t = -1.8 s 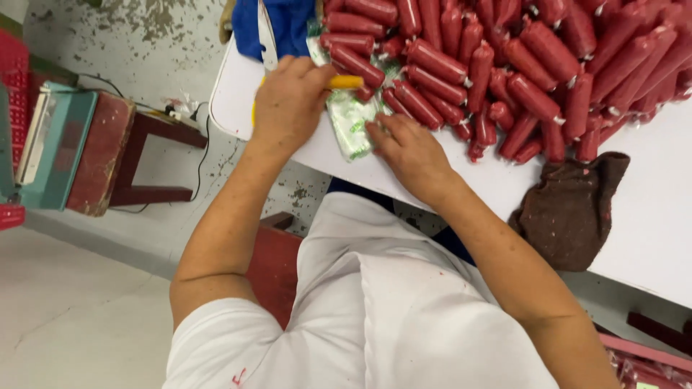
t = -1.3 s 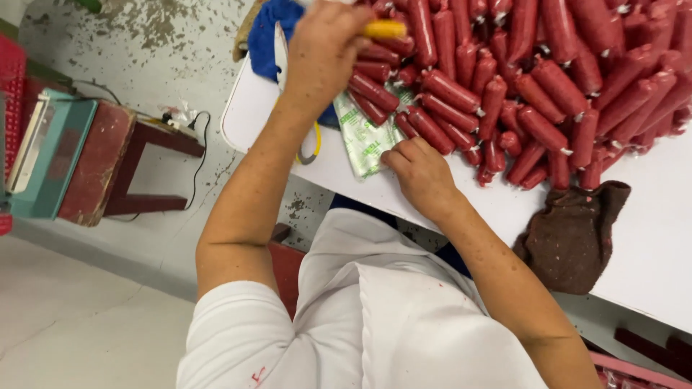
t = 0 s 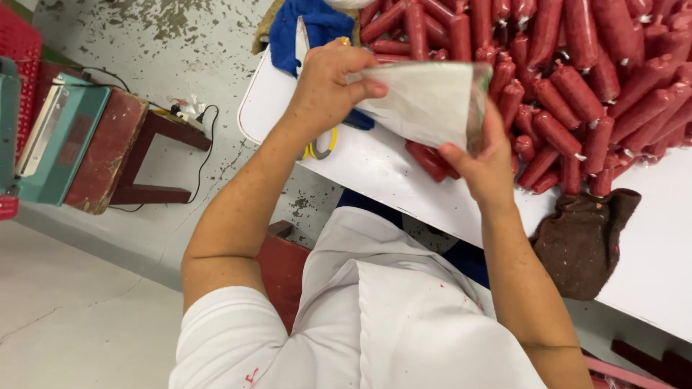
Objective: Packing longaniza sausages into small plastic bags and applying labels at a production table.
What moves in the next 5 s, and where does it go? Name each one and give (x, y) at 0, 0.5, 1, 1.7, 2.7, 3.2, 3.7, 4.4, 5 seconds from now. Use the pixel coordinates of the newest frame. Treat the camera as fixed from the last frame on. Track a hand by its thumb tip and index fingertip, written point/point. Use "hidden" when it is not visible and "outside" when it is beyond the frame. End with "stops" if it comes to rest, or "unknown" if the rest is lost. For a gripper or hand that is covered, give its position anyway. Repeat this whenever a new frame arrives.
pack of plastic bags: (424, 103) (418, 87) (530, 94) (323, 68) (304, 84) (307, 96) stops
small clear plastic bag: hidden hidden hidden hidden (300, 133) (369, 220) (669, 271) (670, 256) outside
brown cloth: (582, 244) (582, 244) (582, 244) (582, 244) (582, 244) (582, 244) (582, 244) (618, 240) (648, 268)
red sausage: (425, 162) (388, 194) (397, 173) (407, 148) stops
left hand: (386, 90)/(377, 73) (407, 205)/(386, 132) (425, 155)/(439, 115) (278, 143)/(288, 117) (322, 148)/(322, 136) (380, 236)/(386, 237) (582, 308)/(606, 270) (640, 284)/(650, 257) (631, 300)/(659, 275)
right hand: (443, 147)/(475, 89) (460, 108)/(465, 106) (617, 131)/(660, 96) (353, 38)/outside (313, 150)/(307, 142) (376, 265)/(397, 184) (652, 263)/outside (624, 273)/(642, 263) outside

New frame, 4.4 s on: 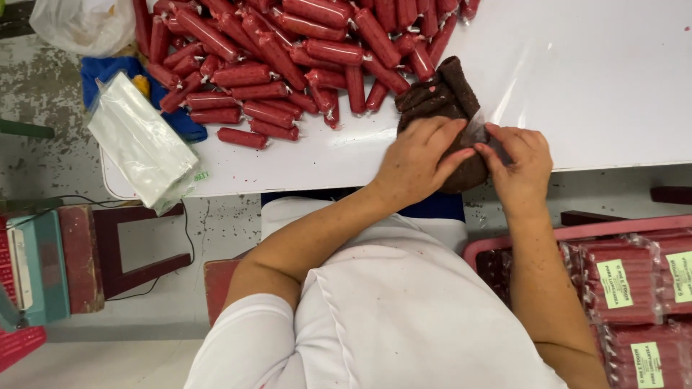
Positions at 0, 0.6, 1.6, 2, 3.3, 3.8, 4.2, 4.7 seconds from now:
small clear plastic bag: (492, 108) (587, 60) (487, 76) (494, 84) (489, 82) (478, 88) (497, 81) (500, 80)
brown cloth: (443, 119) (524, 124) stops
red sausage: (274, 130) (274, 130) (274, 130) (274, 130) (274, 130) (274, 130) (308, 158) (428, 139)
left hand: (467, 151)/(461, 121) (513, 165)/(529, 126) (377, 155)/(376, 146) (355, 101)/(369, 86) (397, 162)/(396, 143) (292, 146)/(300, 133) (308, 168)/(307, 139) (423, 161)/(434, 147)
right hand: (478, 144)/(489, 126) (582, 96)/(577, 89) (454, 139)/(444, 127) (456, 132)/(441, 134) (450, 132)/(444, 117) (452, 133)/(446, 119) (454, 128)/(449, 115) (457, 125)/(456, 109)

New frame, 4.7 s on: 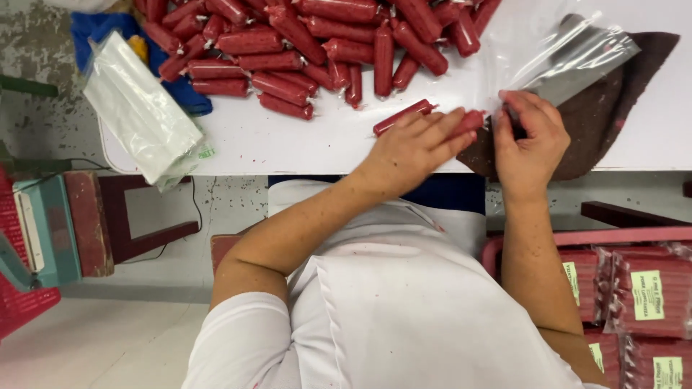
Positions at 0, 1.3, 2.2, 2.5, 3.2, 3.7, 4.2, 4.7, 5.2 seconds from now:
small clear plastic bag: (562, 59) (558, 54) (559, 57) (560, 58) (556, 56) (563, 61) (543, 76) (497, 111) (502, 110)
red sausage: (443, 122) (443, 122) (443, 122) (443, 122) (443, 122) (443, 122) (455, 78) (428, 192) (441, 179)
red sausage: (402, 117) (402, 117) (402, 117) (402, 117) (402, 117) (402, 117) (425, 139) (447, 160) (431, 150)
red sausage: (463, 124) (373, 82) (384, 62) (432, 95) (438, 115) hidden hidden hidden hidden
red sausage: hidden hidden hidden hidden hidden (442, 111) (443, 145) (444, 172) (434, 166)
left hand: (455, 151)/(471, 136) (360, 103)/(358, 67) (384, 78)/(368, 30) (421, 122)/(433, 93) (365, 58)/(368, 47) (443, 124)/(441, 105) (438, 102)/(467, 91) (420, 185)/(437, 155) (430, 191)/(431, 161)
right hand: (500, 110)/(503, 93) (500, 110)/(499, 94) (493, 112)/(494, 97) (491, 111)/(494, 96) (493, 113)/(490, 98) (495, 109)/(491, 102) (497, 125)/(493, 88) (461, 166)/(452, 116) (463, 186)/(447, 131)

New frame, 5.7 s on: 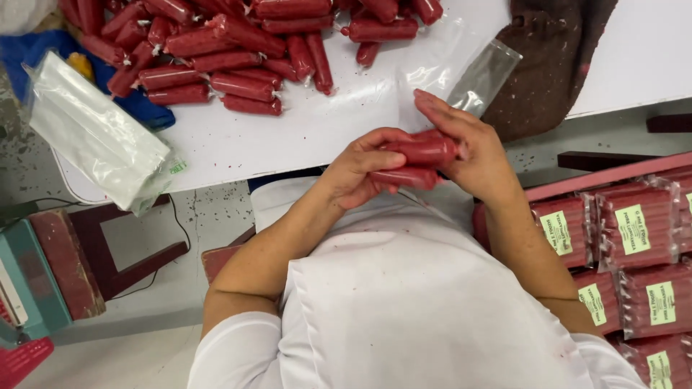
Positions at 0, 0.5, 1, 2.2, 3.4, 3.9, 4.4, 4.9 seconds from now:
small clear plastic bag: (460, 81) (466, 81) (479, 82) (388, 92) (375, 104) (371, 109) stops
red sausage: (404, 176) (395, 150) hidden hidden (395, 129) stops
red sausage: (422, 139) (379, 112) (411, 90) (390, 71) (374, 68) stops
red sausage: (422, 152) (387, 132) (437, 111) (421, 90) (395, 109) stops
red sausage: hidden hidden hidden hidden hidden hidden (283, 153) (354, 124)
left hand: (403, 158)/(407, 137) (394, 140)/(383, 120) (414, 141)/(412, 100) (410, 121)/(393, 101) (381, 151)/(387, 107) (362, 19)/(364, 17) (292, 157)/(281, 140) (351, 143)/(350, 117)
right hand: (422, 154)/(415, 108) (425, 148)/(403, 107) (417, 139)/(398, 103) (436, 83)/(440, 58) (417, 91)/(408, 74) (418, 93)/(408, 77) (420, 94)/(413, 62) (424, 95)/(414, 58)

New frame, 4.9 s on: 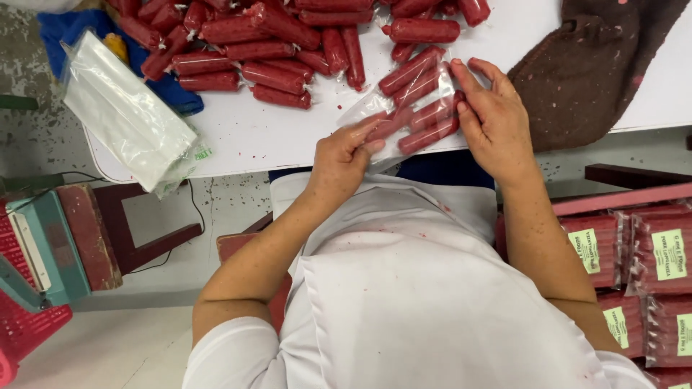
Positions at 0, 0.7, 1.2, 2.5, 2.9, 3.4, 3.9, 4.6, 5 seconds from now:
small clear plastic bag: (405, 110) (417, 102) (432, 106) (424, 115) (432, 100) (434, 120) (420, 122) (411, 113) (411, 116)
red sausage: (428, 135) (434, 130) hidden hidden hidden hidden (461, 110) hidden hidden
red sausage: (410, 70) (409, 65) (411, 76) hidden hidden hidden (394, 92) hidden hidden
red sausage: (434, 112) (437, 110) (467, 89) hidden hidden hidden (445, 104) hidden hidden
red sausage: (387, 125) (428, 96) (448, 84) hidden hidden hidden (429, 101) hidden hidden
left hand: (381, 144)/(383, 118) (388, 128)/(394, 122) (383, 155)/(367, 133) (455, 143)/(453, 123) (455, 103)/(451, 101) (445, 167)/(433, 120) (376, 140)/(373, 132) (411, 121)/(362, 52) (423, 131)/(374, 46)
right hand: (463, 102)/(457, 63) (460, 82)/(443, 45) (438, 173)/(459, 115) (443, 174)/(450, 171) (438, 169)/(442, 170) (451, 141)/(460, 121) (487, 102)/(487, 74) (409, 156)/(417, 78) (402, 172)/(419, 75)

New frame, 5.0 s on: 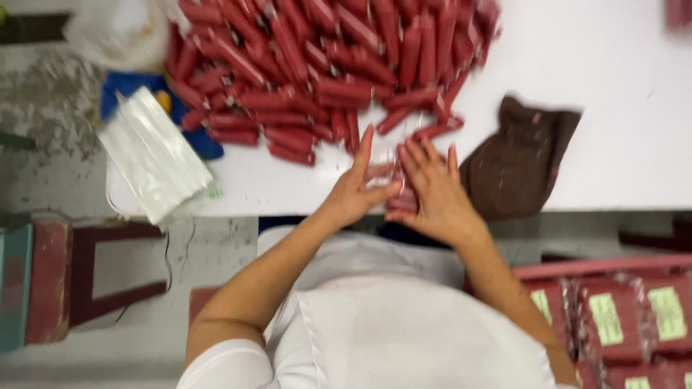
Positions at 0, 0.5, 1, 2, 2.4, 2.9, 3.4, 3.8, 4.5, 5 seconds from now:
small clear plastic bag: (395, 178) (389, 179) (401, 191) stops
red sausage: hidden (405, 206) (413, 218) (413, 218) (413, 218) (413, 218) (413, 218) (413, 218) hidden hidden
red sausage: hidden (405, 194) (415, 204) (415, 204) (415, 204) (415, 204) (415, 204) (415, 204) hidden hidden
red sausage: hidden (403, 180) (416, 189) (416, 189) (416, 189) (416, 189) (416, 189) (416, 189) hidden hidden
light green paper label: hidden hidden hidden hidden hidden hidden hidden hidden (352, 191) (373, 212)
left hand: (403, 189)/(370, 127) (346, 195)/(311, 134) (349, 229)/(346, 195) (419, 230)/(432, 211) (306, 186)/(289, 164) (309, 180)/(305, 164) (296, 188)/(302, 172) (301, 193)/(307, 180) (356, 196)/(356, 196) (364, 223)/(352, 225)
right hand: (386, 223)/(401, 151) (387, 221)/(397, 153) (433, 197)/(449, 154) (555, 128)/(533, 108) outside outside (405, 158)/(404, 153) (395, 209)/(399, 218) (362, 191)/(360, 200) (373, 199)/(382, 171)

